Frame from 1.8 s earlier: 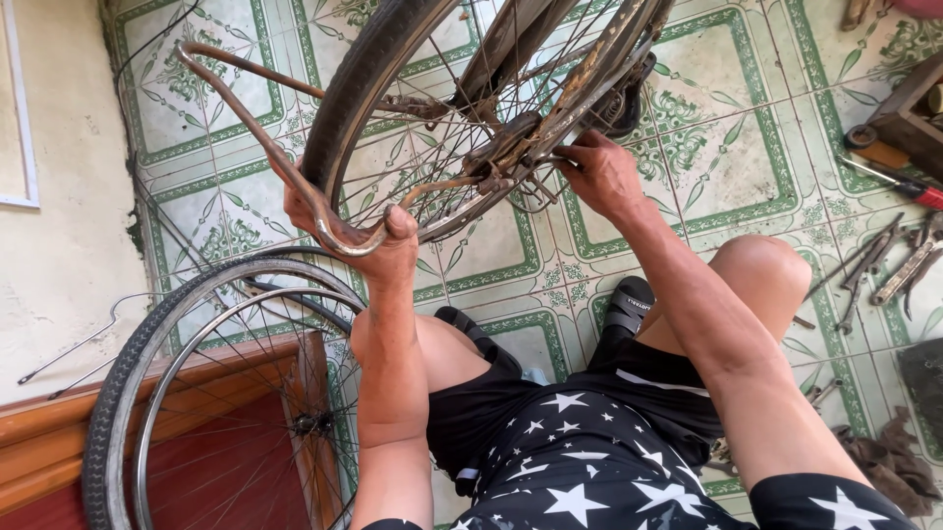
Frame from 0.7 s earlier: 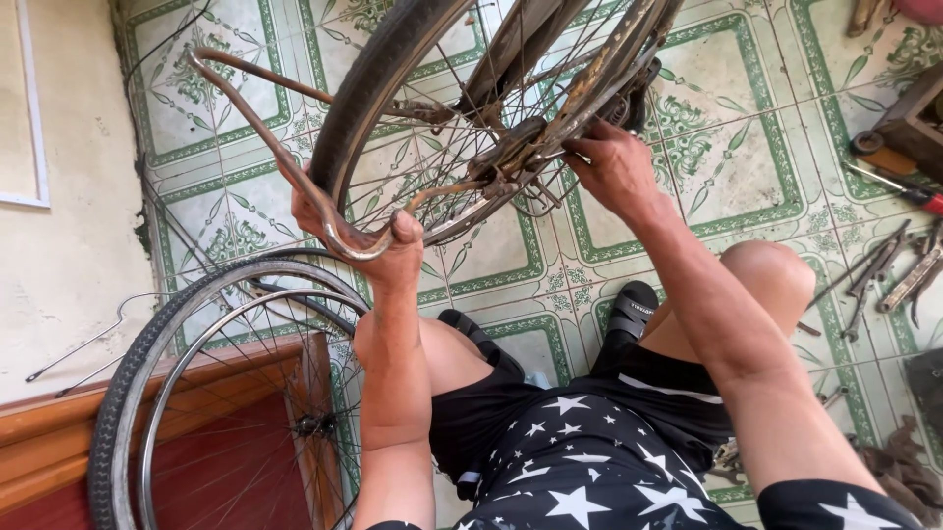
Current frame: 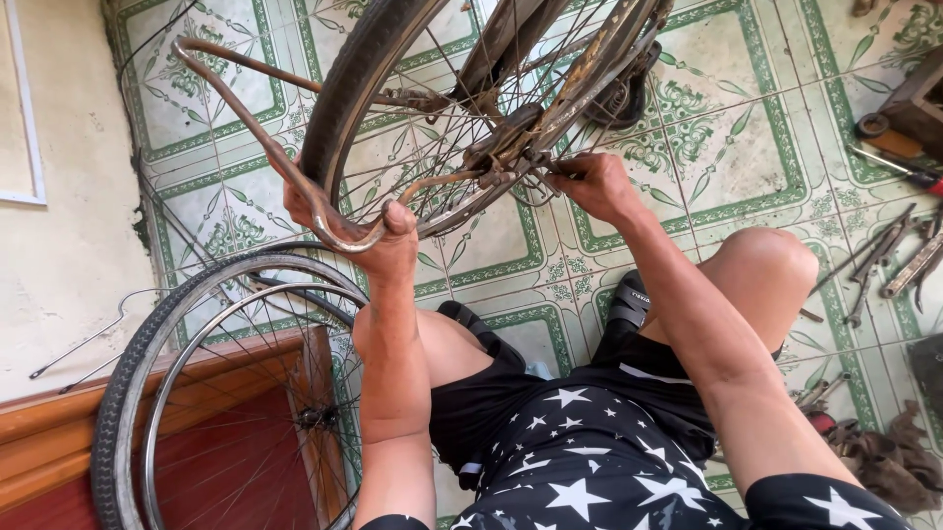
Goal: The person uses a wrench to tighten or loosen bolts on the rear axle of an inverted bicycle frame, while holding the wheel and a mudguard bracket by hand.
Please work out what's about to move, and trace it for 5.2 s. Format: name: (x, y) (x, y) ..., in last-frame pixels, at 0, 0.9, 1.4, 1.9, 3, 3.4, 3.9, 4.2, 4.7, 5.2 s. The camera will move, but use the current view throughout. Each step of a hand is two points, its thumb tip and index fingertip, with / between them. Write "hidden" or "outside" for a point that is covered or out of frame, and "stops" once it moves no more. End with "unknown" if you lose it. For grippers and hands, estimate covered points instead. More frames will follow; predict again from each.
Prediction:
small metal wrench: (567, 174) (565, 160) (578, 142) (578, 175) (564, 165) (576, 133) (586, 145) (568, 193) (539, 200) (561, 178)
right hand: (552, 181)/(554, 167) (556, 162)/(554, 156) (565, 144)/(565, 132) (564, 181)/(566, 169) (552, 176)/(552, 169) (560, 139)/(564, 128) (576, 152)/(575, 142) (556, 197)/(559, 189) (529, 197)/(537, 187) (553, 184)/(551, 176)

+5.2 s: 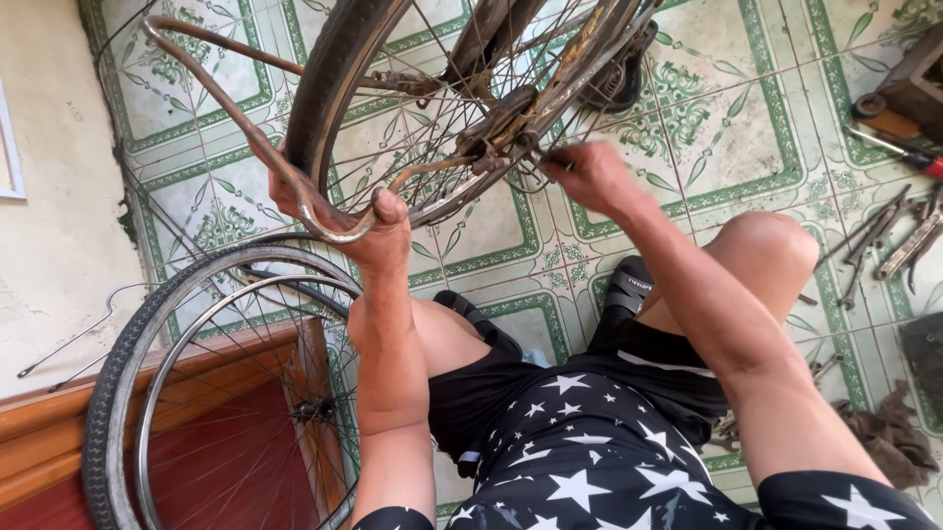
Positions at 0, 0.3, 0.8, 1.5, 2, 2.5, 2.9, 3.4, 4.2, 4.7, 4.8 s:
small metal wrench: (554, 160) (570, 118) (573, 152) (551, 162) (558, 147) (590, 132) (551, 179) (532, 182) (569, 125) (579, 110) (581, 136)
right hand: (546, 167)/(543, 159) (557, 122)/(557, 110) (562, 159)/(564, 149) (537, 167)/(540, 158) (549, 147)/(550, 143) (579, 139)/(579, 129) (543, 182)/(546, 174) (524, 182)/(526, 174) (557, 132)/(560, 124) (565, 119)/(566, 107) (566, 142)/(567, 133)

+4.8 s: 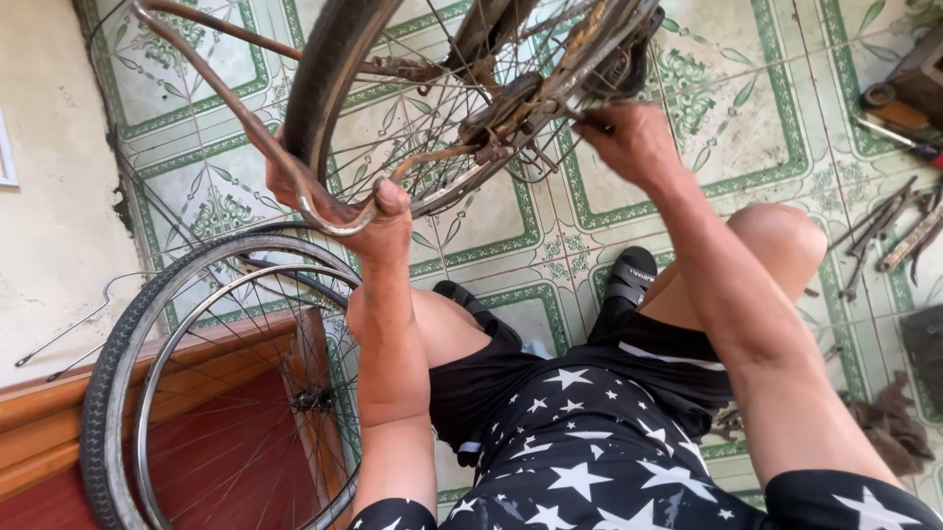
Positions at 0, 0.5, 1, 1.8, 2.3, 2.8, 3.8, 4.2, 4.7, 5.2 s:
small metal wrench: (592, 122) (549, 168) (541, 168) (575, 107) (592, 98) (552, 179) (570, 126) (568, 134) (587, 136) (542, 172)
right hand: (577, 128)/(578, 119) (539, 167)/(543, 161) (529, 164)/(531, 167) (570, 120)/(584, 113) (588, 104)/(588, 90) (543, 176)/(544, 173) (565, 127)/(564, 126) (563, 128)/(563, 126) (575, 144)/(574, 136) (533, 172)/(536, 170)

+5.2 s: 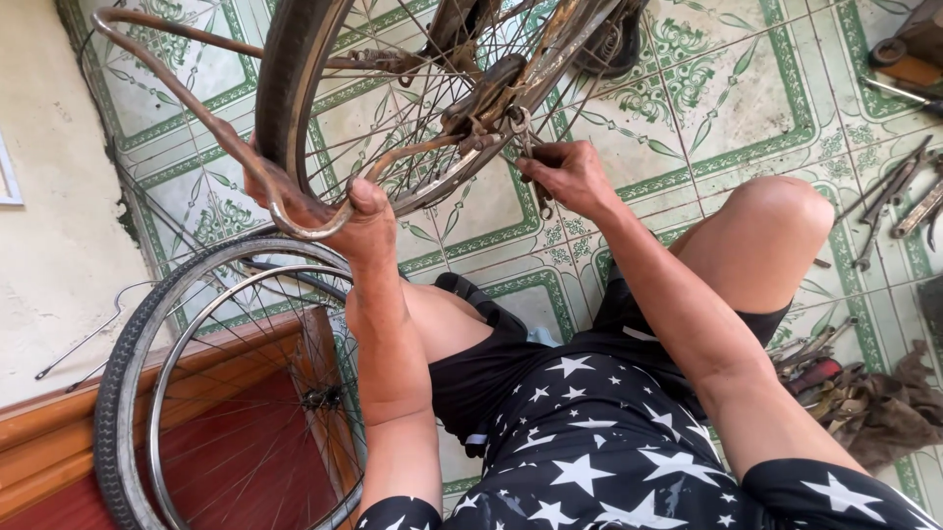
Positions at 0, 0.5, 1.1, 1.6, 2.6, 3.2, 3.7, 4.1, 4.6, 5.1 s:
small metal wrench: (532, 162) (562, 106) (568, 96) (571, 121) (531, 157) (559, 94) (570, 77) (546, 156) (540, 143) (550, 114)
right hand: (522, 162)/(527, 160) (557, 116)/(560, 110) (557, 102)/(562, 90) (559, 133)/(562, 119) (527, 150)/(527, 145) (551, 107)/(556, 97) (560, 90)/(568, 77) (536, 156)/(541, 150) (527, 147)/(532, 141) (545, 116)/(550, 111)

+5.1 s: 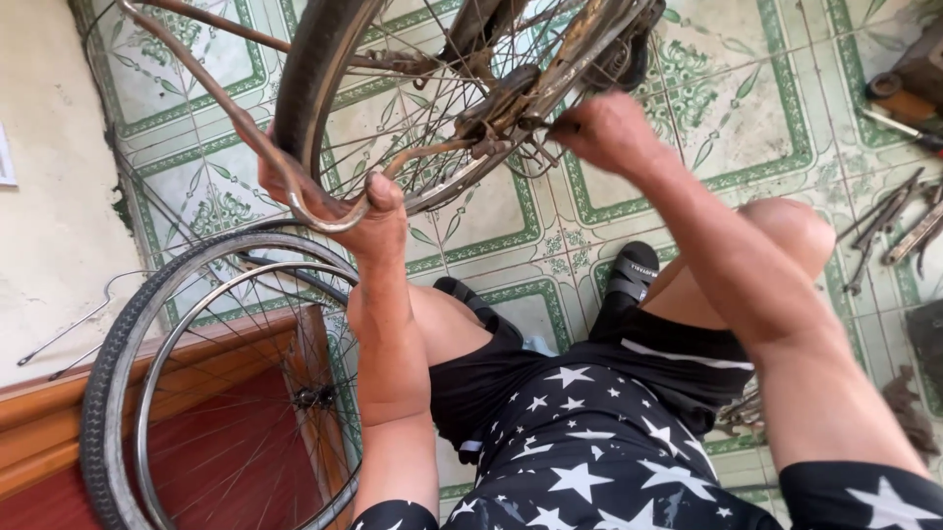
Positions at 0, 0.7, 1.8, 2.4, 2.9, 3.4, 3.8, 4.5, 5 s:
small metal wrench: (558, 127) (560, 158) (567, 108) (571, 152) (548, 158) (563, 129) (570, 122) (573, 79) (550, 168)
right hand: (553, 129)/(558, 124) (552, 163)/(556, 151) (558, 108)/(564, 107) (560, 156)/(564, 147) (534, 156)/(538, 150) (554, 127)/(557, 126) (561, 123)/(566, 115) (572, 89)/(570, 78) (539, 164)/(543, 158)

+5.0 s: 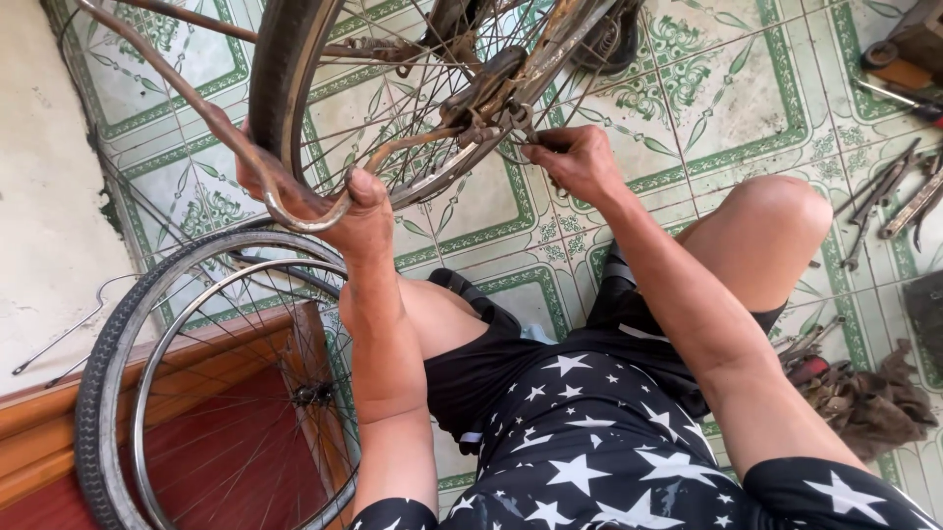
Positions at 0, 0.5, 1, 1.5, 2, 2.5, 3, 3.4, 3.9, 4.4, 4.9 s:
small metal wrench: (541, 150) (543, 134) (554, 105) (579, 93) (529, 152) (524, 151) (546, 121) (545, 108) (568, 124) (528, 153) (526, 153)
right hand: (529, 147)/(533, 140) (533, 134)/(532, 127) (549, 109)/(548, 103) (564, 104)/(566, 95) (518, 148)/(523, 144) (512, 147)/(515, 149) (538, 122)/(541, 121) (540, 113)/(543, 108) (557, 130)/(559, 119) (516, 146)/(519, 146) (515, 147)/(517, 152)

